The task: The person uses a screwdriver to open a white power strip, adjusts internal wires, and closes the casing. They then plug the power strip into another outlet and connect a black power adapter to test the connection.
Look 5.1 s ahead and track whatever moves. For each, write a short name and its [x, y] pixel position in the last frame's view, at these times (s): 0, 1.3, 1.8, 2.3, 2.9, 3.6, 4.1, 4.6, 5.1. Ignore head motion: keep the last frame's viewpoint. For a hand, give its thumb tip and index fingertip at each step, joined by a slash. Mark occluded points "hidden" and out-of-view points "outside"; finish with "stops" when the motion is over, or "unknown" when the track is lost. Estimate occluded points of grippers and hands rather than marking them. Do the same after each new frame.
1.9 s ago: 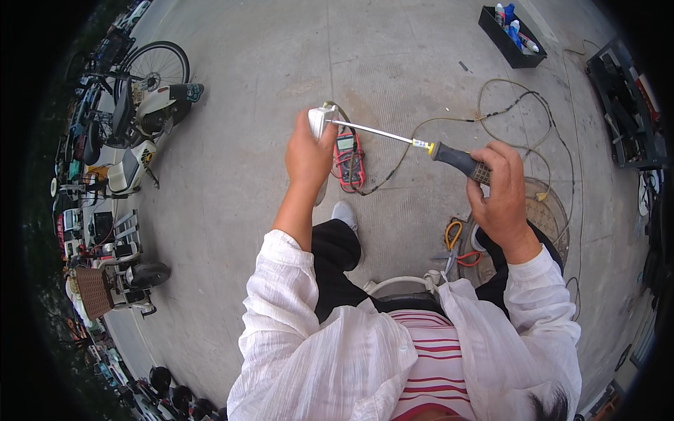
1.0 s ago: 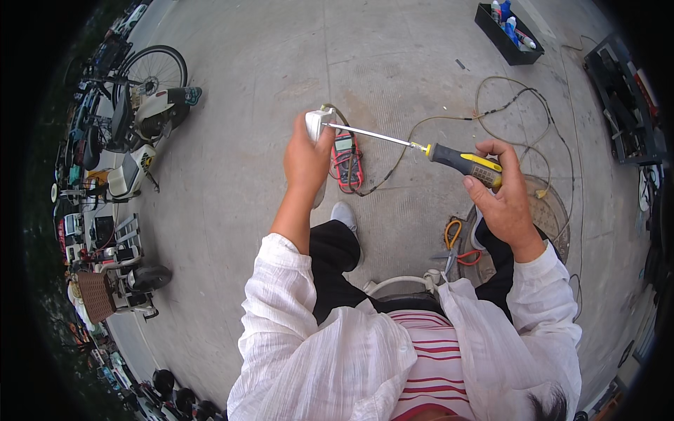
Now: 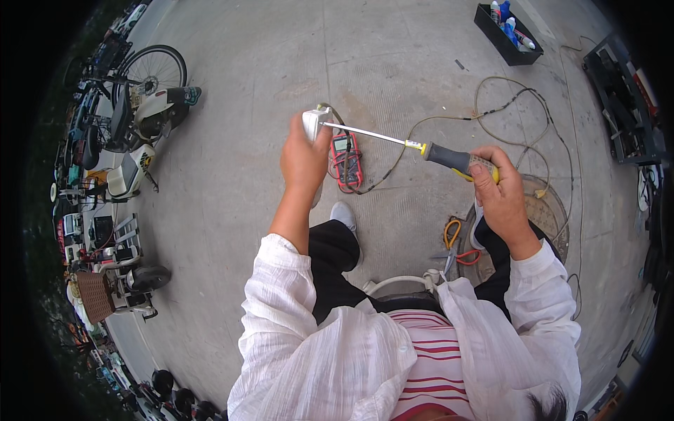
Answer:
gray and yellow screwdriver: [423, 149] [420, 147] [419, 147] [419, 149] [418, 146] [416, 157] [416, 158] [408, 179] [413, 189]
right hand: [470, 165]/[470, 156] [470, 159]/[470, 153] [469, 162]/[469, 154] [468, 163]/[468, 153] [468, 163]/[471, 153] [457, 170]/[459, 172] [455, 170]/[460, 164] [442, 192]/[434, 205] [439, 209]/[432, 221]

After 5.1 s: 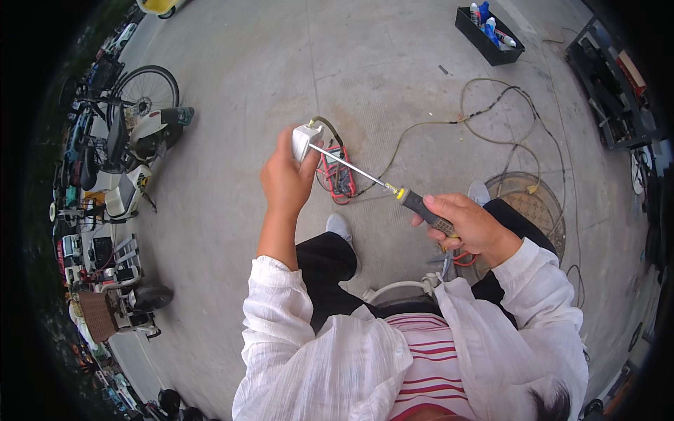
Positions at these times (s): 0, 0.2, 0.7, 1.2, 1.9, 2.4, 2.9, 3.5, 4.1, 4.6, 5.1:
white power strip: [302, 148] [305, 155] [307, 154] [315, 157] [312, 159] [312, 159] [316, 156] [255, 165] [310, 197] [319, 193] [312, 193]
gray and yellow screwdriver: [400, 194] [399, 186] [401, 198] [404, 192] [401, 190] [403, 190] [408, 184] [436, 196] [428, 171] [407, 167] [408, 167]
left hand: [320, 145]/[300, 130] [320, 151]/[302, 138] [322, 154]/[305, 140] [327, 158]/[310, 145] [325, 160]/[306, 149] [325, 158]/[306, 148] [329, 155]/[310, 142] [268, 149]/[249, 151] [298, 170]/[313, 156] [320, 168]/[322, 166] [311, 167]/[317, 166]
right hand: [426, 211]/[421, 223] [416, 208]/[427, 194] [416, 217]/[423, 212] [420, 209]/[436, 213] [417, 207]/[435, 209] [419, 212]/[438, 208] [424, 208]/[443, 200] [446, 215]/[462, 211] [423, 180]/[425, 182] [403, 175]/[412, 172] [405, 173]/[411, 173]

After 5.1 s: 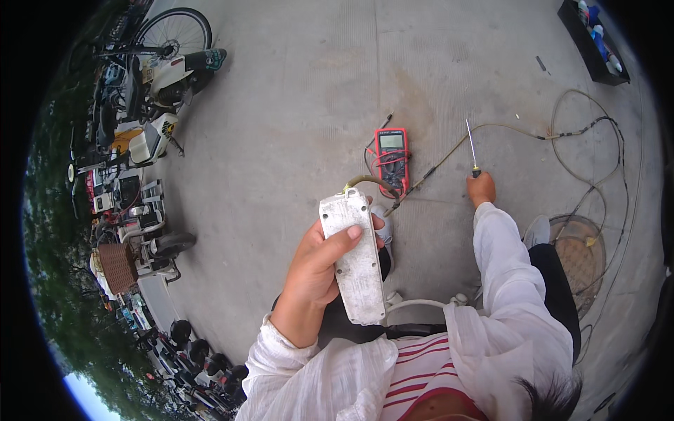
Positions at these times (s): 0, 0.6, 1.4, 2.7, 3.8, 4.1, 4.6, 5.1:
white power strip: [354, 257] [423, 288] [454, 279] [395, 252] [335, 189] [330, 191] [329, 192] [322, 190]
gray and yellow screwdriver: [475, 168] [555, 279] [548, 269] [534, 288] [520, 299] [517, 294] [521, 288] [514, 276]
left hand: [357, 226]/[367, 201] [446, 261]/[452, 231] [484, 278]/[479, 236] [395, 189]/[403, 185] [370, 176]/[352, 154] [366, 177]/[338, 147] [354, 185]/[331, 147] [349, 180]/[324, 150]
right hand: [470, 176]/[476, 177] [493, 302]/[493, 275] [503, 293]/[504, 280] [530, 317]/[550, 280] [529, 320]/[545, 308] [532, 319]/[552, 308] [546, 327]/[570, 301] [566, 319]/[560, 291]

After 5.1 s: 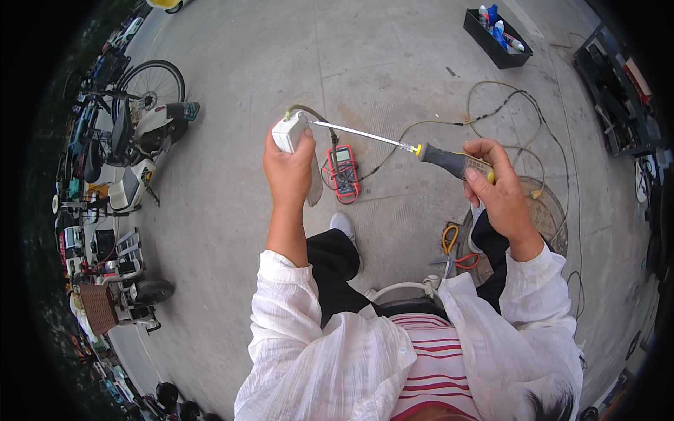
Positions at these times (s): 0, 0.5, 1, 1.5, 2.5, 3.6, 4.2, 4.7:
white power strip: [294, 143] [297, 143] [304, 145] [300, 146] [296, 145] [290, 144] [289, 150] [286, 155]
gray and yellow screwdriver: [418, 151] [423, 143] [430, 142] [425, 141] [419, 144] [406, 160] [399, 178] [397, 189]
left hand: [309, 130]/[294, 122] [311, 132]/[294, 121] [317, 136]/[301, 124] [314, 135]/[298, 124] [312, 134]/[297, 125] [306, 138]/[292, 124] [304, 144]/[289, 129] [302, 148]/[288, 132]
right hand: [473, 161]/[464, 156] [480, 150]/[473, 143] [483, 145]/[478, 139] [481, 140]/[473, 138] [470, 148]/[464, 147] [446, 171]/[446, 170] [420, 197]/[425, 188] [415, 207]/[420, 204]

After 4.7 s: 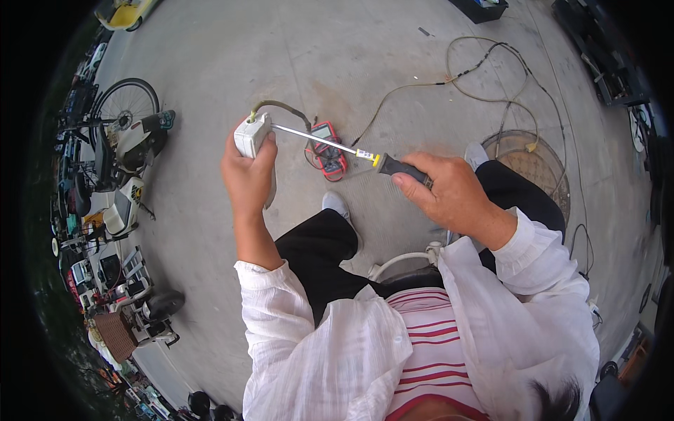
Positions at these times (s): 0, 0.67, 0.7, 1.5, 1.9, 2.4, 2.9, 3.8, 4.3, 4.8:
white power strip: [254, 144] [262, 145] [262, 144] [249, 166] [251, 192] [539, 154] [627, 64] [579, 171] [597, 222] [616, 253]
gray and yellow screwdriver: [376, 160] [390, 166] [389, 165] [368, 154] [420, 239] [561, 325] [568, 377] [554, 263] [547, 261] [547, 261]
left hand: [269, 134]/[252, 120] [280, 133]/[264, 119] [279, 134]/[264, 119] [261, 133]/[247, 124] [275, 169]/[251, 138] [588, 179]/[583, 120] unknown
right hand: [398, 177]/[405, 172] [412, 177]/[410, 190] [410, 175]/[410, 187] [394, 191]/[413, 177] [449, 277]/[443, 268] [560, 350]/[532, 345] [562, 378]/[552, 372] [547, 274]/[551, 271] [594, 247]/[607, 244] [627, 258]/[622, 261]

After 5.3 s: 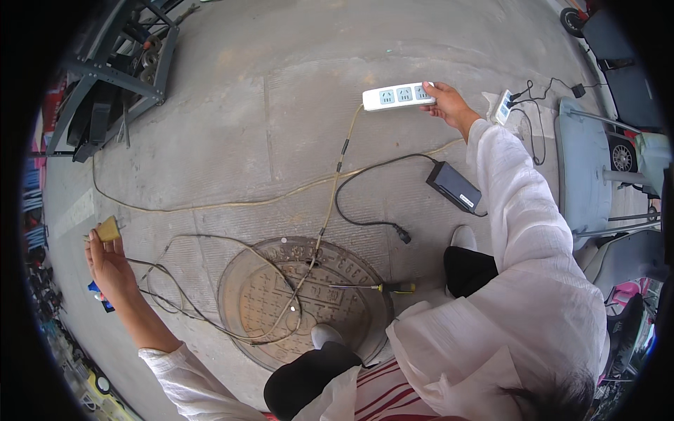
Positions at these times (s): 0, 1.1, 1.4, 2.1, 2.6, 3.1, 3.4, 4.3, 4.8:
white power strip: [398, 96] [421, 100] stops
yellow plug with cord: [107, 229] [525, 89] [515, 102] [513, 117] [510, 114] [513, 114] [513, 110] [508, 115] [507, 114]
left hand: [95, 235]/[98, 229] [328, 232]/[319, 230] [309, 172]/[301, 163] [349, 261]/[342, 250] [356, 260]/[346, 250] [350, 261]/[341, 249] [359, 251]/[348, 239] [383, 266]/[370, 243] [387, 268]/[374, 242]
right hand: [423, 82]/[420, 90] [503, 94]/[505, 85] [516, 101]/[513, 100] [511, 114]/[511, 114] [507, 114]/[508, 113] [506, 116]/[510, 115] [502, 115]/[508, 116] stops

